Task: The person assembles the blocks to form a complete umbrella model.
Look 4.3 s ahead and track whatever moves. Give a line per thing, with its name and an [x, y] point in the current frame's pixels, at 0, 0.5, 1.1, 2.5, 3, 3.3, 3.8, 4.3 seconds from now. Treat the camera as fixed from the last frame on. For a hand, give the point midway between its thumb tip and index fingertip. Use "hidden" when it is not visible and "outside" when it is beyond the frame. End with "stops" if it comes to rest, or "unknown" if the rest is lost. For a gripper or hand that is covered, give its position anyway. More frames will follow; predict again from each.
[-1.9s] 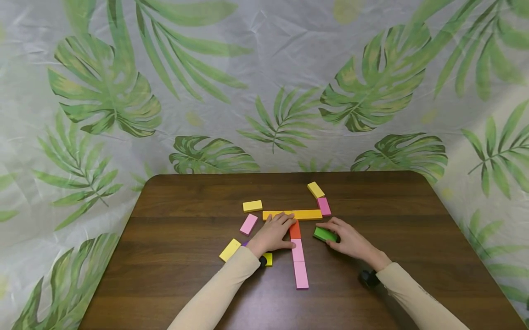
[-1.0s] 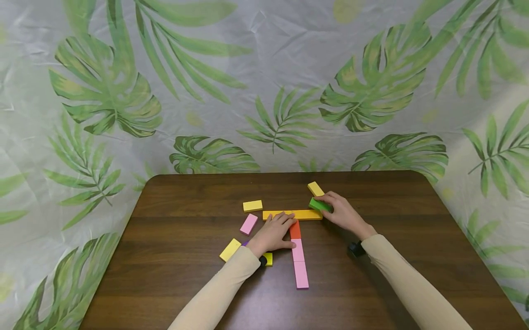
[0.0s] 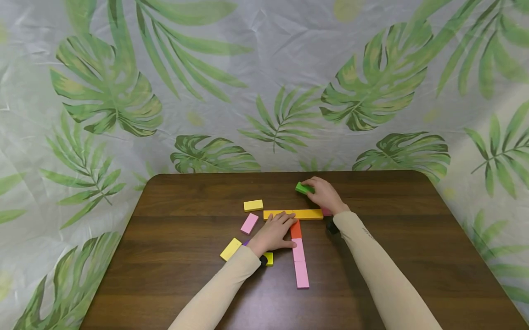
green block: [304, 189] [300, 189] [300, 192] [298, 181] [300, 178] stops

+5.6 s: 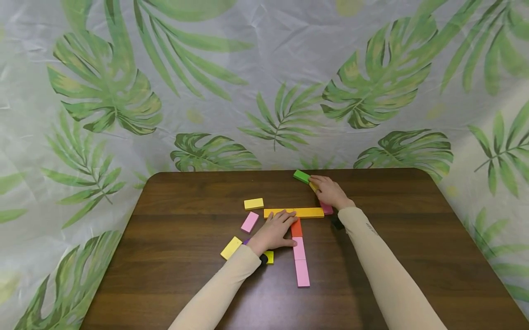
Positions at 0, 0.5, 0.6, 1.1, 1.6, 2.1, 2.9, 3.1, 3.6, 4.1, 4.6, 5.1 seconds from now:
pale yellow block: [254, 204] [254, 204] [254, 204] [254, 204] [254, 204] [254, 204] [255, 203] [255, 203] [257, 202] [257, 202] [264, 193] [271, 190]
right hand: [315, 184] [322, 187] [322, 188] [324, 195] [321, 205] [311, 217] [298, 228] stops

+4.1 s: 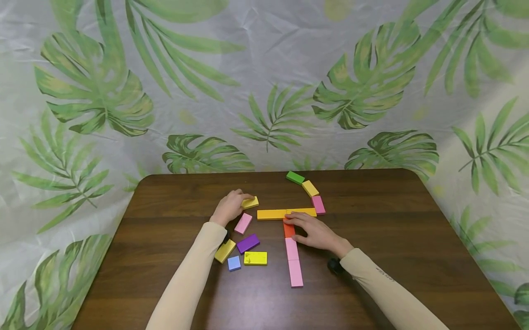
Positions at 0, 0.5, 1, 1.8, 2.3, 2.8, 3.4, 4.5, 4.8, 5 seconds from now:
pale yellow block: [250, 203] [257, 194] [264, 191] [265, 191] [267, 185] [270, 182] [271, 179] [275, 175] stops
left hand: [252, 201] [258, 194] [266, 191] [266, 198] [272, 194] [274, 191] [277, 190] [283, 189] stops

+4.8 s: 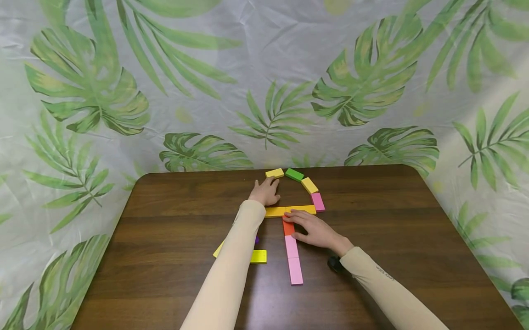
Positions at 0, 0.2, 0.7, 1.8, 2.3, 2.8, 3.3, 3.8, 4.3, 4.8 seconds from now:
light pink block: [245, 222] [245, 222] [245, 222] [245, 222] [245, 222] [245, 222] [243, 222] [243, 218] [245, 206] [248, 199]
left hand: [283, 187] [282, 186] [280, 185] [269, 190] [258, 203] [251, 219] [251, 221] [251, 215] [253, 204] [256, 198]

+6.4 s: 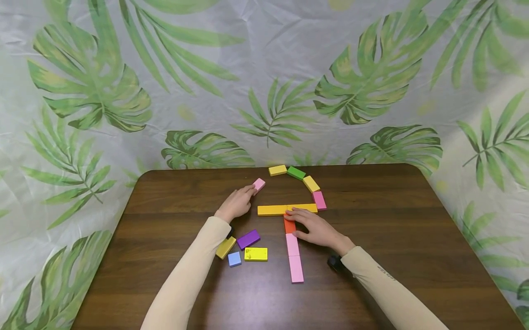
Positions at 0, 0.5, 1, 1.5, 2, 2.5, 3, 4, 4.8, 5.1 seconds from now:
light pink block: [258, 186] [261, 182] stops

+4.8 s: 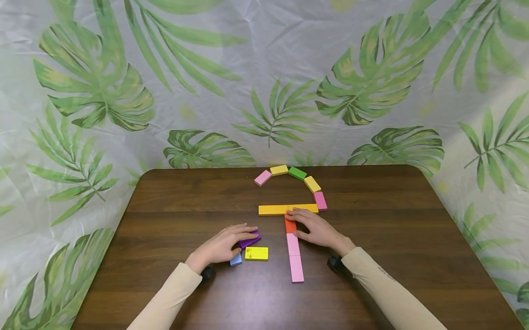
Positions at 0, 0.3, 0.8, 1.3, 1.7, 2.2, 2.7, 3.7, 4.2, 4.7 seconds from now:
purple block: [250, 239] [250, 240] [250, 237] [249, 233] [246, 221] [248, 209] [250, 206] [253, 202] stops
left hand: [253, 240] [255, 240] [256, 236] [258, 232] [254, 219] [257, 206] stops

